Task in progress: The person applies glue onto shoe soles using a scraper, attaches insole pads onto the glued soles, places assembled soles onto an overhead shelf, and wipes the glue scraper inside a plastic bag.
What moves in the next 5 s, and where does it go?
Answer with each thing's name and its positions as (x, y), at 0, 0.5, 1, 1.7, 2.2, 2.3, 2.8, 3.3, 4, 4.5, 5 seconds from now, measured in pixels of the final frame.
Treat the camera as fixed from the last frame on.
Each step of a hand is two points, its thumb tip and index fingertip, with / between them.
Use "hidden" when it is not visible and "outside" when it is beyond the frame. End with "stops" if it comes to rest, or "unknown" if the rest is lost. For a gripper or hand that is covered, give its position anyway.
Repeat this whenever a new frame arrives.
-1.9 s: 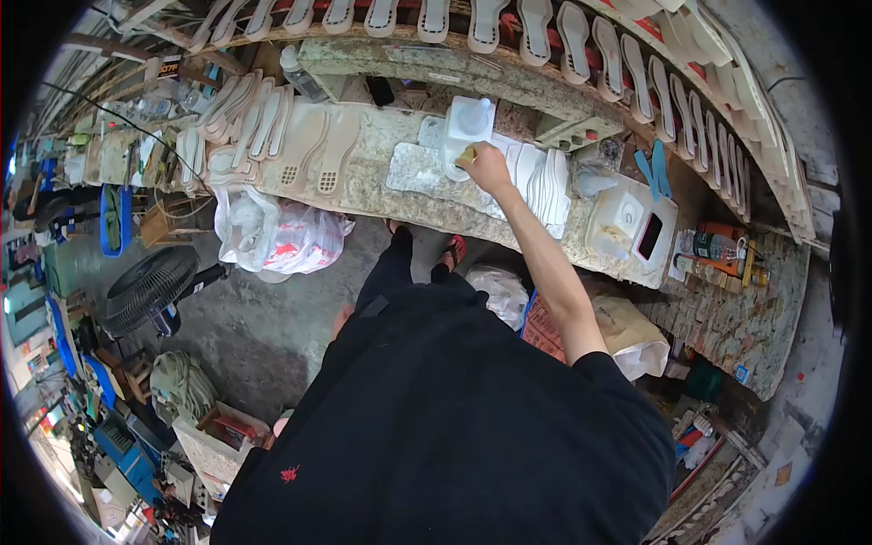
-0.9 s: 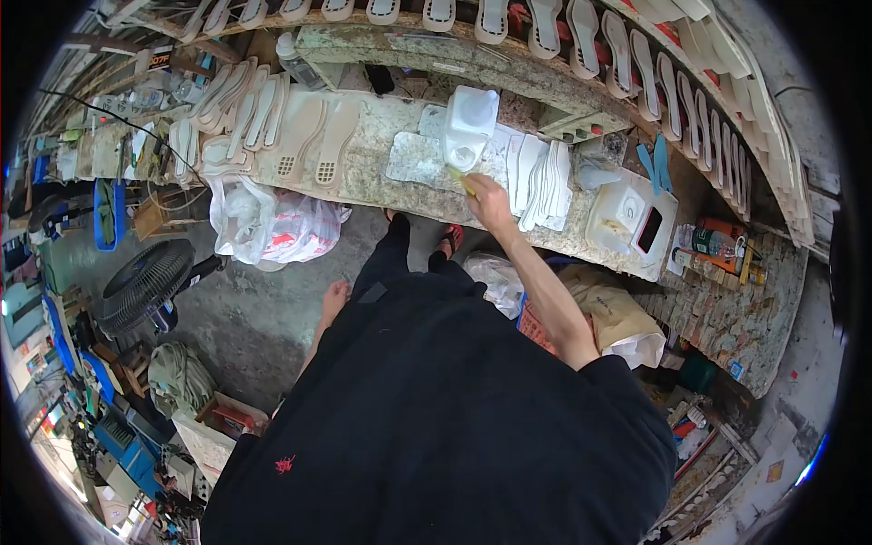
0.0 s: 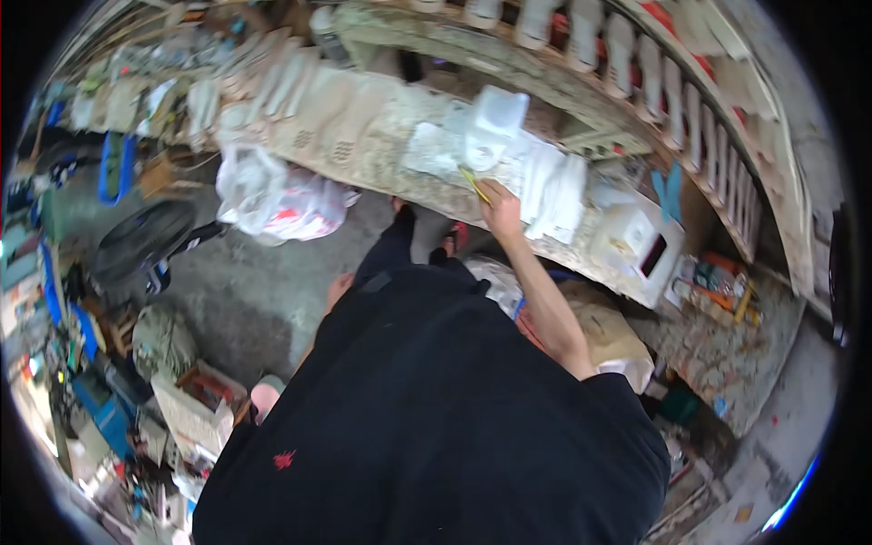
yellow glue scraper brush with black bristles: (477, 188) (488, 182) (526, 177) (480, 187) (506, 172) (510, 172) (372, 166) (330, 175) (318, 160) (271, 170) (254, 192)
white plastic bag with red print: (277, 199) (277, 199) (277, 199) (277, 199) (277, 199) (277, 199) (264, 188) (287, 193) (222, 181) (248, 190) (248, 190)
left hand: (350, 276)/(351, 274) (349, 271)/(350, 271) (353, 265)/(353, 264) (353, 277)/(354, 275) (330, 292)/(331, 293) (296, 268)/(295, 271) (261, 170)/(247, 171) (282, 151)/(276, 152) (235, 193)/(225, 191) (239, 232)/(246, 240) (253, 251)/(265, 236)
right hand: (487, 198)/(482, 183) (492, 198)/(486, 183) (538, 187)/(532, 184) (490, 202)/(482, 186) (508, 181)/(506, 176) (516, 178)/(511, 176) (380, 169)/(379, 170) (332, 176)/(331, 179) (324, 159)/(322, 162) (272, 166)/(274, 164) (254, 188)/(258, 187)

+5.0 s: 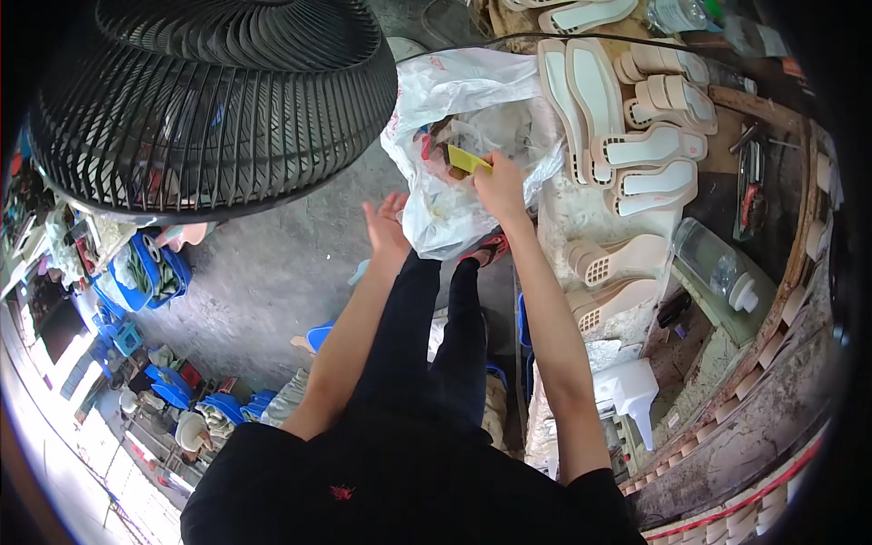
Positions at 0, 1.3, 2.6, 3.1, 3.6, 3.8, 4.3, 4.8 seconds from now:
yellow glue scraper brush with black bristles: (469, 162) (455, 200) (457, 208) (450, 198) (457, 205) (463, 213) (542, 208) (496, 142)
white plastic bag with red print: (466, 147) (474, 149) (475, 152) (474, 150) (475, 153) (474, 148) (476, 154) (489, 163)
left hand: (371, 197)/(401, 190) (430, 155)/(421, 156) (446, 173)/(438, 167) (446, 159)/(445, 146) (445, 168)/(439, 163) (435, 159)/(431, 158) (421, 158)/(414, 162) (440, 127)/(427, 120)
right hand: (480, 164)/(481, 164) (448, 197)/(451, 205) (451, 208)/(455, 220) (445, 190)/(438, 205) (453, 204)/(453, 222) (465, 220)/(463, 240) (547, 221)/(528, 243) (502, 148)/(493, 162)

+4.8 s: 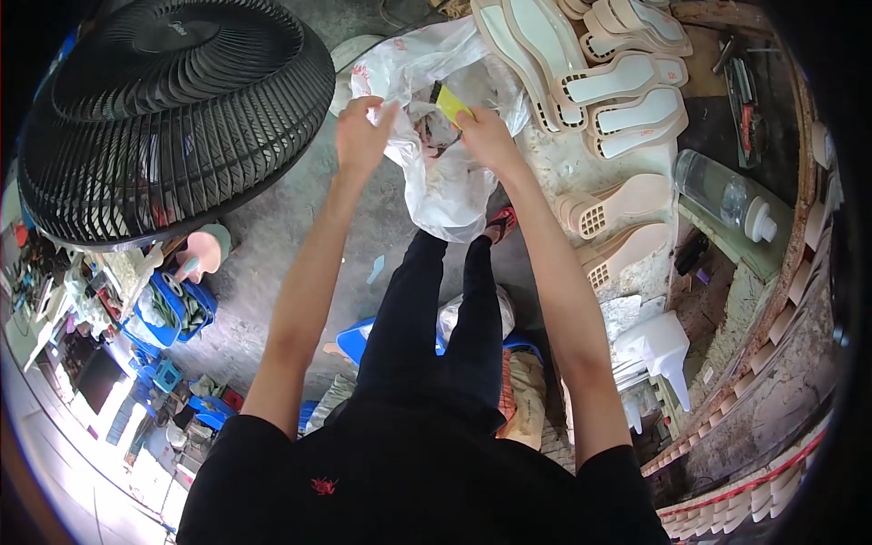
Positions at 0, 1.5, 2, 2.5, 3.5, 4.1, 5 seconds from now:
yellow glue scraper brush with black bristles: (455, 109) (502, 182) (420, 92) (419, 92) (418, 92) (428, 89) (433, 90)
left hand: (397, 108)/(385, 105) (413, 98)/(398, 92) (381, 73)/(379, 80) (395, 70)/(398, 70) (398, 77)/(401, 83) (382, 71)/(393, 74) (380, 60)/(395, 63)
right hand: (460, 114)/(458, 131) (509, 195)/(494, 204) (424, 100)/(424, 107) (397, 84)/(391, 90) (412, 88)/(407, 99) (428, 89)/(429, 99) (440, 99)/(450, 97)

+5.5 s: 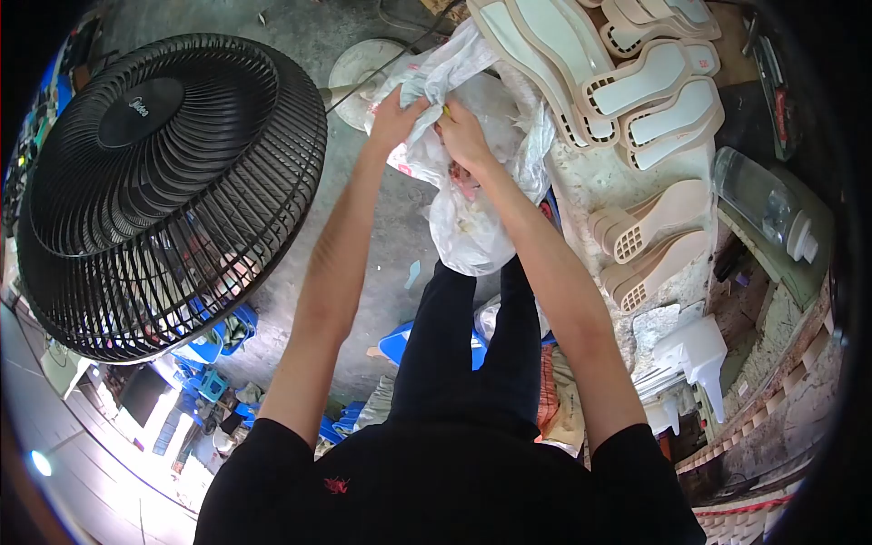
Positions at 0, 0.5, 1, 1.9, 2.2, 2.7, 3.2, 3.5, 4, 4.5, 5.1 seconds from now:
yellow glue scraper brush with black bristles: (444, 112) (464, 100) (446, 118) (483, 105) (445, 89) (457, 72) (442, 107) (458, 88) (461, 89) (442, 110) hidden
left hand: (427, 98)/(420, 87) (398, 78)/(404, 86) (429, 74)/(424, 74) (445, 78)/(429, 57) (407, 66)/(410, 59) (405, 62)/(425, 65) (410, 64)/(426, 73) (418, 77)/(433, 85) (407, 67)/(424, 71) (414, 77)/(430, 82) (431, 87)/(443, 94)
right hand: (435, 112)/(433, 111) (467, 109)/(468, 110) (455, 129)/(453, 134) (483, 119)/(485, 117) (448, 91)/(446, 97) (453, 75)/(451, 83) (446, 112)/(446, 121) (458, 91)/(449, 102) (461, 96)/(457, 108) (452, 122)/(450, 126) (459, 106)/(463, 102)

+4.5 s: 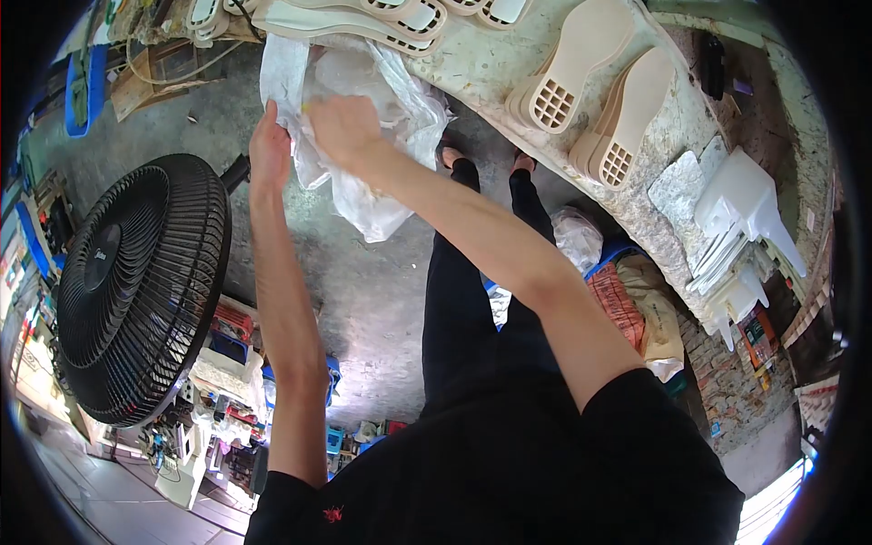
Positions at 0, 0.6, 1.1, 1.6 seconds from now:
left hand: (269, 103)/(291, 95) (284, 101)/(308, 96) (295, 100)/(318, 96) (290, 96)/(314, 92)
right hand: (321, 113)/(327, 117) (318, 97)/(325, 91) (318, 105)/(324, 94) (324, 117)/(334, 113)

